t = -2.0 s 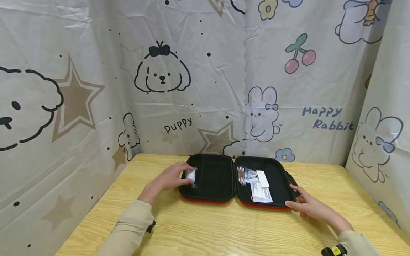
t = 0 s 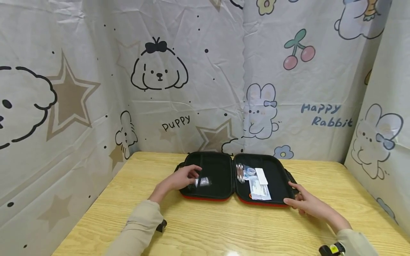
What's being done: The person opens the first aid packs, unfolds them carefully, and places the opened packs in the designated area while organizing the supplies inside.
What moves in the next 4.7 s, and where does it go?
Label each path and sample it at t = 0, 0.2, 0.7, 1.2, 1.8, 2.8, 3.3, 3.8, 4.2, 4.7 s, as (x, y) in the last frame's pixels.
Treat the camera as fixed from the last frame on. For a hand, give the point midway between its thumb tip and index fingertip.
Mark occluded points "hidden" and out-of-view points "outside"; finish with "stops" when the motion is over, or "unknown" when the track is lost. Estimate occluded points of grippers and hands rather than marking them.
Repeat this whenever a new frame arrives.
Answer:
wrapped white gauze roll: (203, 182) (207, 183) (216, 188) stops
clear pack of cotton swabs: (240, 173) (240, 173) (240, 173) (240, 173) (240, 173) (241, 173) (240, 171) (239, 170) (236, 168) (225, 164)
left hand: (199, 174) (201, 173) (203, 173) (209, 169) (228, 168) (245, 175) (243, 174) (237, 168) (233, 170) (219, 163)

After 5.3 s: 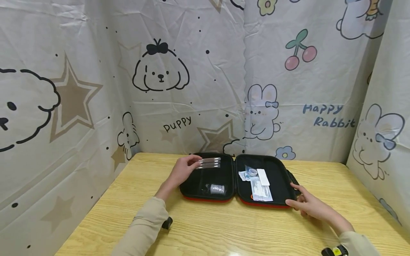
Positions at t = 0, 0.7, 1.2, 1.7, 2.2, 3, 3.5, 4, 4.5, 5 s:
clear pack of cotton swabs: (209, 163) (190, 170) (189, 174) (204, 176) (217, 178) stops
left hand: (201, 160) (184, 164) (183, 168) (196, 171) (204, 171) (204, 169) (213, 167) (229, 166) (246, 170) (260, 174)

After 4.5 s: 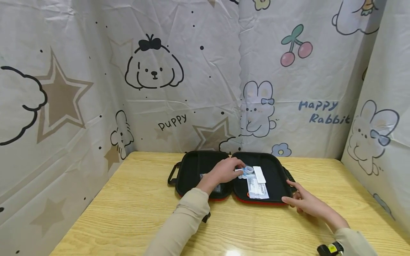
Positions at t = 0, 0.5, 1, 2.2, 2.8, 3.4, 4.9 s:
white adhesive bandage strip: (259, 174) (259, 174) (260, 175) (253, 166) (239, 157) (212, 152) (191, 167)
left hand: (242, 168) (256, 172) (260, 176) (250, 162) (229, 151) (201, 149) (184, 162)

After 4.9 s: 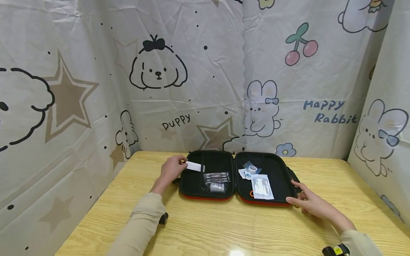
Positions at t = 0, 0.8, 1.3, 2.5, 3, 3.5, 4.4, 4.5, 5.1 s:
white adhesive bandage strip: (195, 167) (214, 168) stops
tape roll in clear wrapper: (252, 169) (252, 169) (252, 169) (252, 169) (252, 169) (253, 169) (230, 160) (226, 160) (197, 161)
left hand: (188, 161) (202, 162) (204, 162) (240, 159) (249, 160) (251, 168) (230, 160) (226, 160) (197, 161)

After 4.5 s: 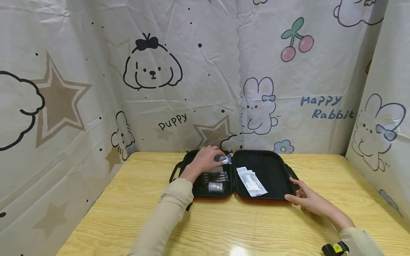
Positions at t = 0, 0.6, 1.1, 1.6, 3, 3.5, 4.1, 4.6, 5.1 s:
tape roll in clear wrapper: (224, 159) (194, 161) (194, 165) (199, 164) (212, 161) stops
left hand: (224, 159) (195, 161) (194, 164) (199, 162) (219, 157) (231, 171) (236, 179) stops
right hand: (285, 186) (285, 186) (285, 186) (285, 186) (285, 186) (285, 185) (284, 185) (273, 171) (255, 167)

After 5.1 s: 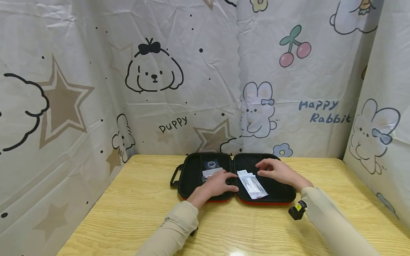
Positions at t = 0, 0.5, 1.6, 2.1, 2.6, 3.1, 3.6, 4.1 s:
large white printed packet: (253, 186) (253, 186) (258, 181) (274, 173) (283, 177) (285, 182) (286, 183) (283, 188)
right hand: (255, 169) (247, 170) (261, 167) (278, 159) (289, 162) (293, 169) (293, 172) (291, 182)

